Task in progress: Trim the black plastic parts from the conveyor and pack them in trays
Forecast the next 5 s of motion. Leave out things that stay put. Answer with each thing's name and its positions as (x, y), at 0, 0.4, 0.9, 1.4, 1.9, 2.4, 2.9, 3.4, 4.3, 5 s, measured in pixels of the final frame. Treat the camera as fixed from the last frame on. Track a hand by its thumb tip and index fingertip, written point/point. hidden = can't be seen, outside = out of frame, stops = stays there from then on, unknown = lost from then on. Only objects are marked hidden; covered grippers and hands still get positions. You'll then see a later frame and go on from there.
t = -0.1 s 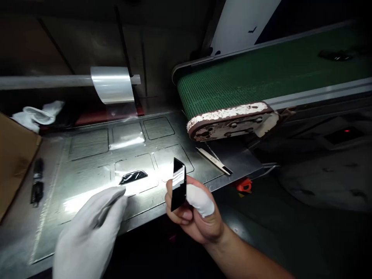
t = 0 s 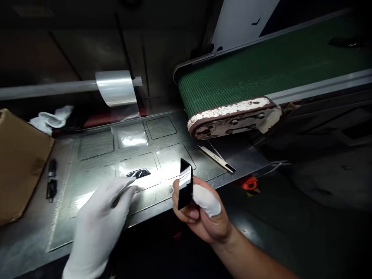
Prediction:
glossy black plastic part: (185, 184) (219, 200) (208, 203) (188, 187) (130, 168) (129, 169) (132, 167) stops
glossy black plastic part: (138, 174) (144, 173) (142, 177) (140, 182) (132, 179) stops
beige utility knife marked A06: (217, 159) (217, 159) (217, 159) (217, 159) hidden hidden hidden (212, 157) (145, 165) (164, 162)
clear protective film strip: (132, 139) (133, 139) (133, 146) (132, 152) (131, 144) (130, 144) (129, 143) (129, 144) (131, 140) (131, 140)
left hand: (137, 189)/(137, 181) (139, 176)/(141, 173) unknown
right hand: (191, 188)/(186, 198) (239, 209)/(223, 210) (227, 229)/(218, 215) (191, 214)/(197, 204) (146, 167)/(142, 168) (140, 160)/(142, 164) (157, 167)/(156, 165) (227, 162)/(216, 149) (158, 166)/(139, 165) (177, 158)/(156, 159)

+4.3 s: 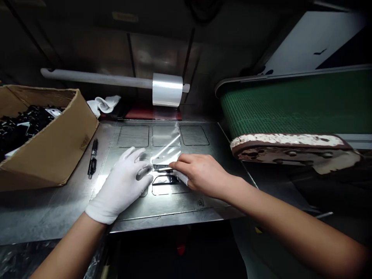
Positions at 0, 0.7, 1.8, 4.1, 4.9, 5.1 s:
glossy black plastic part: (166, 180) (166, 180) (161, 199) hidden hidden hidden
beige utility knife marked A06: (173, 168) (189, 169) (217, 173) (224, 174) stops
left hand: (152, 173)/(153, 171) (152, 172)/(155, 169) (161, 191)/(167, 193) (5, 276)/outside (112, 252)/(121, 242) (170, 183)/(177, 175)
right hand: (193, 174)/(172, 168) (212, 172)/(189, 167) (239, 189)/(225, 171) (191, 260)/(178, 248) (191, 221)/(187, 217) (192, 225)/(186, 220)

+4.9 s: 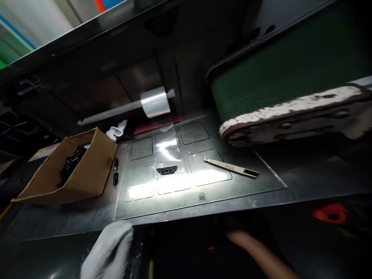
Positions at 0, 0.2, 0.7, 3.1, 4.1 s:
glossy black plastic part: hidden hidden hidden (207, 227) (218, 275)
left hand: (127, 239)/(130, 230) (167, 184)/(172, 176) (165, 162)/(169, 159) (175, 221)/(196, 209) outside/(227, 263)
right hand: (218, 220)/(214, 217) (219, 225)/(213, 220) (225, 226)/(217, 220) (218, 234)/(224, 224) (222, 263)/(216, 258)

